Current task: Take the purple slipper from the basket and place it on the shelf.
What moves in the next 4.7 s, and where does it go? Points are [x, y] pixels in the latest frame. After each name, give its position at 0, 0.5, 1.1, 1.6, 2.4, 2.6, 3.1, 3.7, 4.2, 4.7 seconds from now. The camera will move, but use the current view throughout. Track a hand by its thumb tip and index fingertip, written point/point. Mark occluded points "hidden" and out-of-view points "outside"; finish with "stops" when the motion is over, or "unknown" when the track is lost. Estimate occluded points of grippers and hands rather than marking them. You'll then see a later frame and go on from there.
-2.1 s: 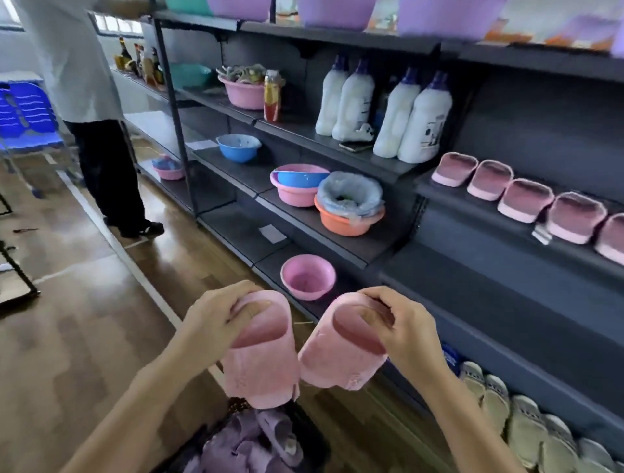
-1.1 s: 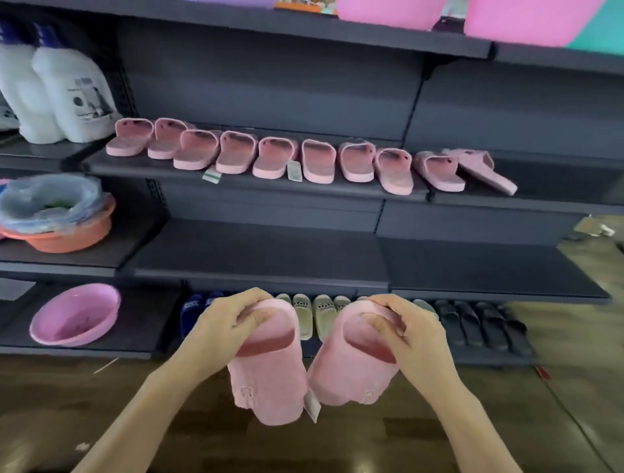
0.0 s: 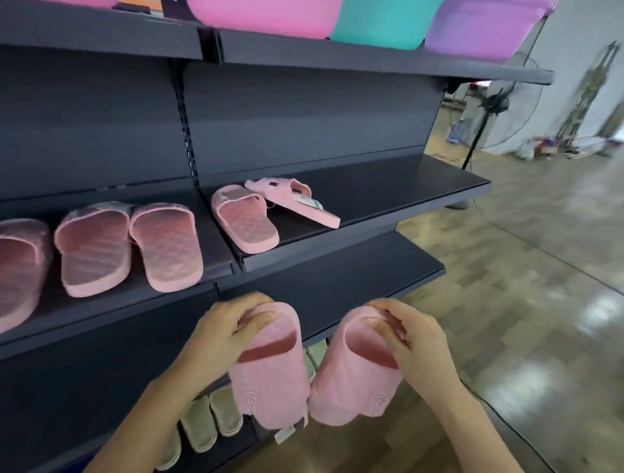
pink slipper: [271, 365] [354, 285] [419, 228] [377, 199] [335, 208] [342, 201] [342, 201] [342, 201] [342, 201] hidden
pink slipper with barcode tag: [355, 367] [404, 290] [443, 229] [400, 198] [358, 211] [363, 204] [372, 192] [372, 192] [372, 192] hidden
left hand: [274, 311]/[278, 302] [359, 242]/[356, 247] [413, 187]/[404, 193] [356, 149]/[356, 150] [304, 164]/[304, 167] [313, 159]/[307, 160] [336, 181]/[326, 170] [394, 232]/[371, 227] [409, 366]/[383, 351] outside
right hand: [368, 318]/[365, 305] [418, 249]/[412, 242] [451, 184]/[442, 184] [395, 142]/[391, 143] [341, 167]/[333, 165] [347, 165]/[340, 158] [373, 177]/[366, 168] [429, 211]/[409, 204] [436, 279]/[408, 260] outside

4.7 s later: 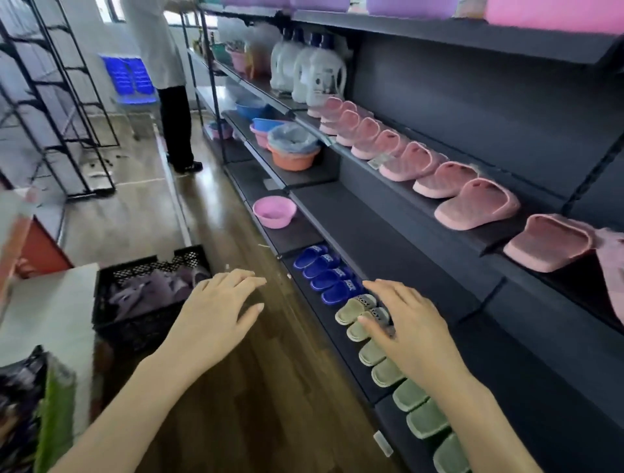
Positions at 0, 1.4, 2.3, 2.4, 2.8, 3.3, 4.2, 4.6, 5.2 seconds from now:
purple quilted slipper: hidden [133, 289] [133, 289] [133, 289] [133, 289] [133, 289] [137, 291] [136, 288] [113, 237]
purple quilted slipper: hidden [163, 285] [163, 285] [163, 285] [163, 285] [163, 285] [161, 287] [159, 281] [144, 233]
left hand: [261, 304]/[264, 283] [70, 228]/[67, 228] [54, 188]/[59, 195] [60, 193]/[65, 198] [87, 204]/[88, 202] [130, 255]/[131, 256] [129, 294]/[126, 301] [130, 289]/[126, 293] [104, 237]/[104, 240]
right hand: [356, 310]/[359, 271] [136, 206]/[138, 204] [108, 182]/[109, 174] [114, 184]/[116, 176] [137, 196]/[139, 192] [161, 240]/[164, 238] [161, 288]/[170, 282] [158, 282]/[167, 276] [144, 234]/[155, 226]

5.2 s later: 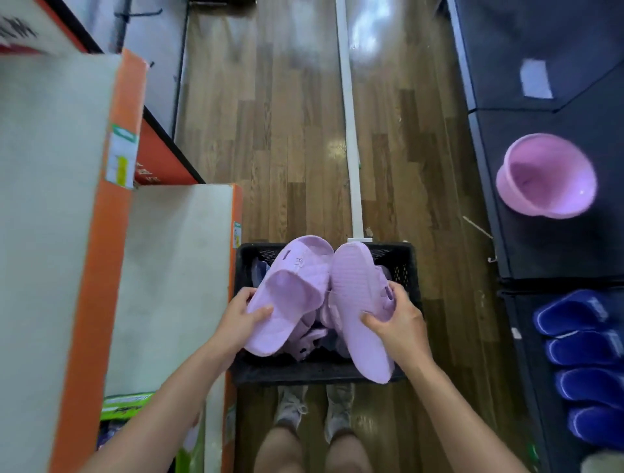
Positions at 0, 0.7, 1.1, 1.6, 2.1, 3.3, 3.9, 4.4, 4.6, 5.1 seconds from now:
purple quilted slipper: [290, 293] [399, 267] hidden hidden hidden hidden hidden hidden hidden hidden
purple quilted slipper: [362, 310] outside hidden hidden hidden hidden hidden hidden hidden hidden
left hand: [276, 306]/[269, 297] [347, 345]/[323, 257] unknown
right hand: [359, 311]/[380, 279] outside unknown

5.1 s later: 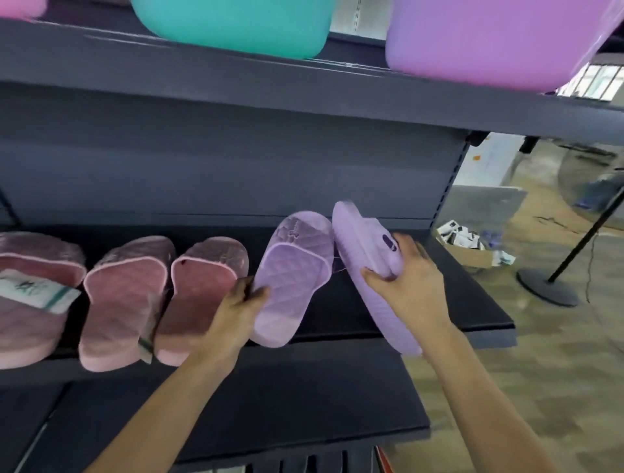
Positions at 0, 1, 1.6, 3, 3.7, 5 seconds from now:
purple quilted slipper: [372, 273] [357, 271] [338, 304] hidden hidden hidden
left hand: [278, 285]/[272, 277] [283, 310]/[271, 277] outside/[12, 395] unknown
right hand: [365, 272]/[387, 240] [340, 289]/[338, 243] [192, 397]/[198, 331] unknown

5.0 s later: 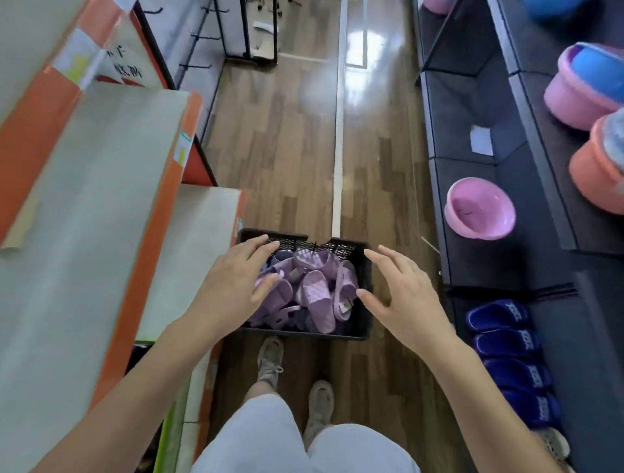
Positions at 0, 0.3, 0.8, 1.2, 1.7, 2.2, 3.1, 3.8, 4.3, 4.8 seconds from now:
purple quilted slipper: [319, 300] [319, 300] [319, 300] [319, 300] [319, 300] [301, 294] [319, 246] [405, 159] [486, 127] [612, 258]
purple slipper with tag: [345, 290] [345, 290] [345, 290] [345, 290] [346, 290] [341, 291] [369, 237] [487, 153] [605, 156] outside
left hand: [278, 272]/[276, 242] [279, 248]/[280, 237] [311, 270]/[309, 261] [318, 297]/[310, 295] [321, 294]/[318, 301] [304, 291]/[301, 295] [331, 233]/[319, 232] [441, 121]/[411, 133] [553, 73]/[508, 102] outside
right hand: [356, 285]/[361, 243] [340, 261]/[352, 233] [345, 283]/[356, 269] [343, 297]/[353, 287] [339, 300]/[346, 306] [336, 302]/[340, 302] [374, 255]/[378, 252] [494, 187]/[504, 180] [594, 203]/[617, 193] outside

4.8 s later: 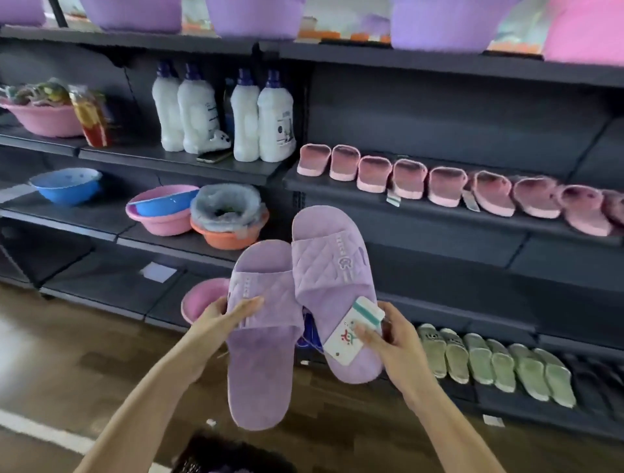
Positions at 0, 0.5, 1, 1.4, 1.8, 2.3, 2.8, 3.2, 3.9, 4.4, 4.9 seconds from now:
purple quilted slipper: [262, 333] [485, 363] outside outside outside outside outside outside outside outside outside
purple slipper with tag: [335, 293] [600, 353] outside outside outside outside outside outside outside outside outside
left hand: [270, 294]/[263, 299] [485, 334]/[444, 317] outside outside outside outside outside outside outside outside outside
right hand: [351, 322]/[360, 304] [564, 385]/[566, 370] outside outside outside outside outside outside outside outside outside

